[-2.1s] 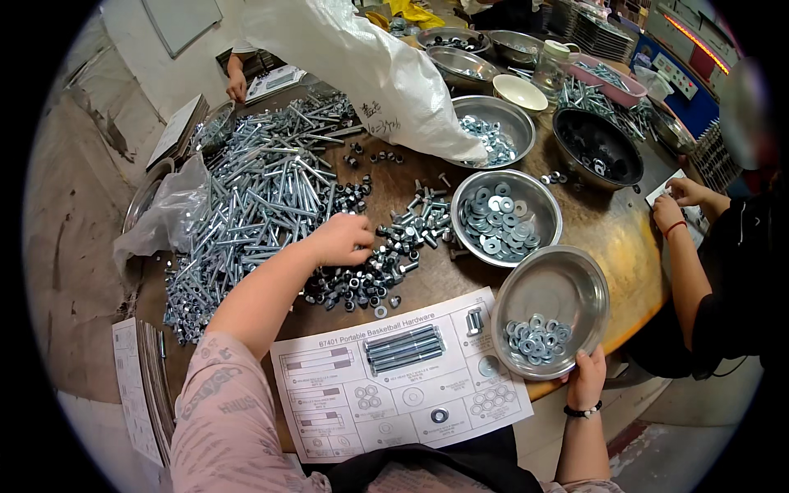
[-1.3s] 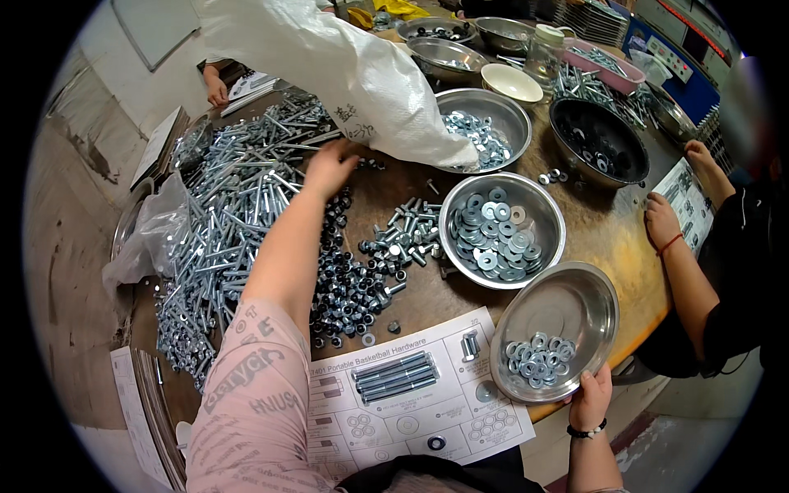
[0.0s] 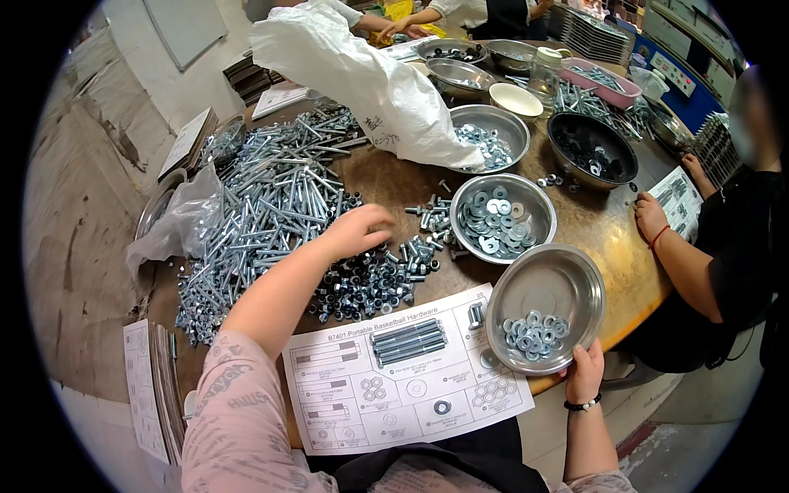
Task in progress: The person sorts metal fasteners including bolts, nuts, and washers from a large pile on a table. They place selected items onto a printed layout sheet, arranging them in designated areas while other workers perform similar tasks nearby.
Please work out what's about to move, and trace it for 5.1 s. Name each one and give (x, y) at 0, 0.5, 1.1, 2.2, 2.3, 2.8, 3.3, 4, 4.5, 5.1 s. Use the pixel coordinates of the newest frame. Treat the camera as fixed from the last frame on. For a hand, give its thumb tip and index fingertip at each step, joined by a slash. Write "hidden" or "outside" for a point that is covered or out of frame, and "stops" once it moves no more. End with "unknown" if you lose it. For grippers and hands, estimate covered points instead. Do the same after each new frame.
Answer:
steel bowl with small washers: (545, 309) (546, 306) (399, 207) (389, 206) stops
printed hardware layout sheet: (407, 372) (407, 372) (407, 372) (405, 376) (405, 376) (402, 383) stops
pair of black lock nuts: hidden hidden hidden hidden hidden hidden hidden hidden (344, 314) (482, 396)
pair of black lock nuts: hidden hidden hidden hidden hidden hidden hidden hidden (405, 300) (506, 397)
left hand: (390, 239)/(392, 224) (406, 267)/(408, 241) (314, 355)/(311, 329) (297, 405)/(285, 380) (302, 405)/(290, 379) (304, 412)/(294, 387) (314, 332)/(311, 314) (345, 323)/(339, 308) (344, 319)/(343, 310) (477, 402)/(481, 392)
right hand: (578, 345)/(576, 329) (579, 340)/(577, 327) (449, 231)/(447, 226) (520, 316)/(519, 304) (530, 334)/(532, 320) (526, 360)/(524, 348) (435, 306)/(435, 293) (410, 304)/(405, 291) (412, 305)/(410, 293) (511, 401)/(507, 392)

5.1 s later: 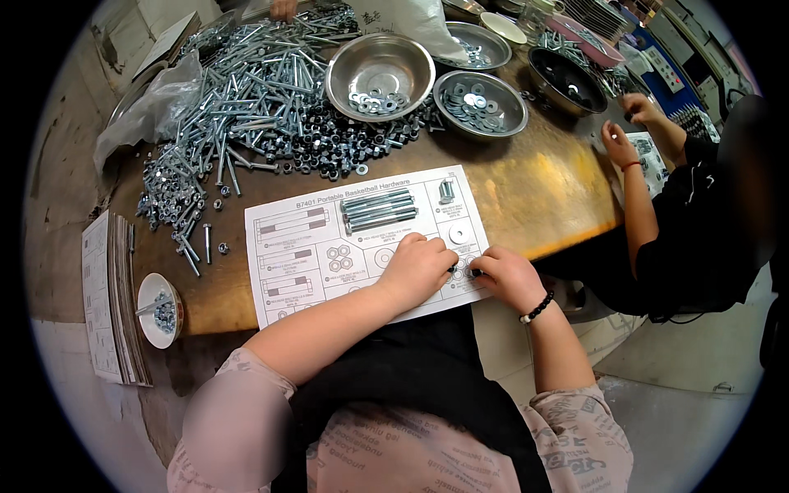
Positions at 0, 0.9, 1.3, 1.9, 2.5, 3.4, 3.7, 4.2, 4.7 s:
pair of black lock nuts: hidden hidden (334, 173) (326, 174) (451, 252) (458, 264) stops
pair of black lock nuts: hidden hidden (343, 170) (363, 166) (478, 249) (472, 259) stops
left hand: (447, 275)/(451, 263) (378, 224)/(385, 209) (332, 183)/(336, 171) (332, 183)/(329, 172) (447, 261)/(449, 248) (374, 251)/(386, 232) (264, 272)/(250, 245) (239, 257)/(223, 235) (241, 211)/(235, 207)
right hand: (480, 280)/(476, 268) (448, 226)/(445, 217) (359, 174)/(352, 172) (369, 175)/(369, 167) (483, 257)/(478, 247) (496, 241)/(491, 233) (460, 229)/(456, 222) (314, 225)/(309, 216) (245, 193)/(236, 187)

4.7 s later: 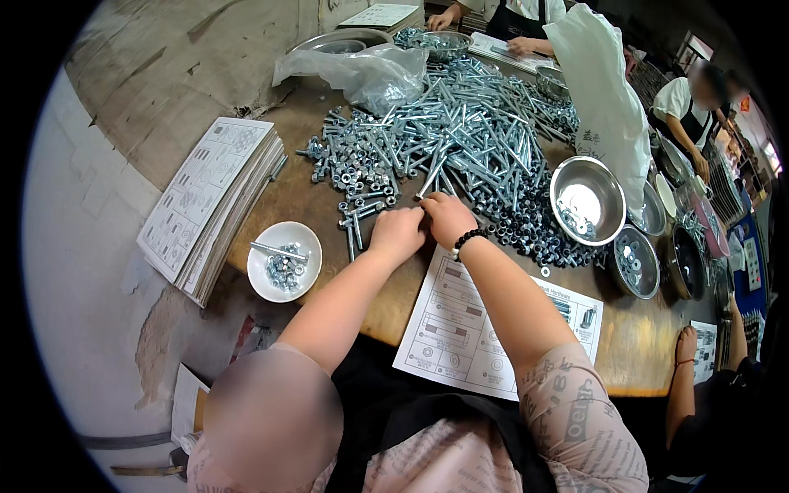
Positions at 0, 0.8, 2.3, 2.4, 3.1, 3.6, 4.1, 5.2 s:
pair of large silver hex nuts: (424, 210) (410, 228) (496, 339) (495, 338) (493, 332) (501, 335) stops
pair of large silver hex nuts: hidden (377, 190) (458, 276) (492, 300) (503, 323) stops
left hand: (418, 228)/(415, 221) (386, 210)/(388, 199) (451, 283)/(454, 268) (479, 305)/(485, 292) (489, 339)/(503, 315) (391, 270)/(388, 257) (265, 256)/(263, 244) (382, 317)/(384, 304)
right hand: (432, 216)/(424, 205) (415, 236)/(409, 224) (505, 349)/(512, 340) (502, 346)/(510, 340) (502, 342)/(510, 321) (553, 333)/(543, 310) outside outside

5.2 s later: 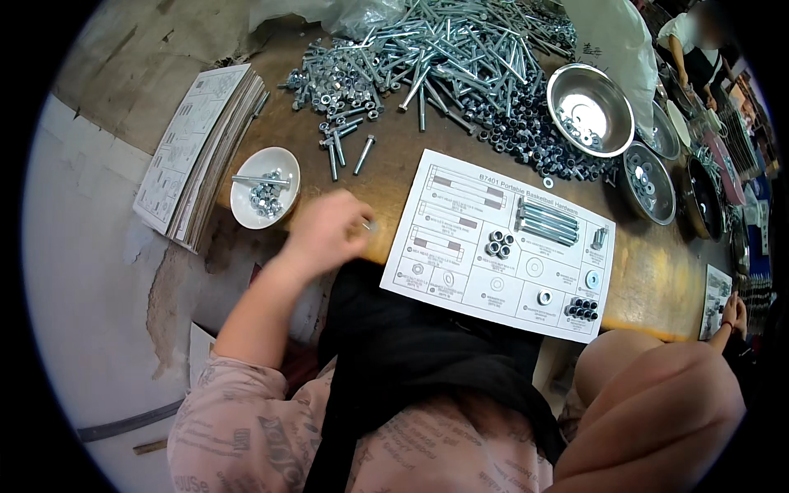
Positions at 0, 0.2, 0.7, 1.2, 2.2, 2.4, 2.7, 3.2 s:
small silver nut: (369, 226) (415, 264) (417, 271) stops
silver hex bolt: (365, 154) (365, 154) (365, 154) (365, 154) (371, 164) (389, 153) (430, 224) (441, 255)
pair of silver hex bolts: (335, 155) (335, 155) (335, 155) (335, 155) (336, 134) (336, 126) (384, 124) (441, 242)
left hand: (365, 234)/(367, 220) (412, 271)/(417, 256) (410, 267)/(414, 250) (325, 156)/(338, 144) (345, 142)/(336, 136) (345, 130)/(333, 125) (391, 136)/(388, 127) (417, 241)/(423, 229)
right hand: outside outside (559, 295)/(545, 297) (425, 195)/(418, 181) (389, 157)/(389, 157) (410, 157)/(409, 154) (452, 234)/(452, 226) (467, 268)/(474, 261)

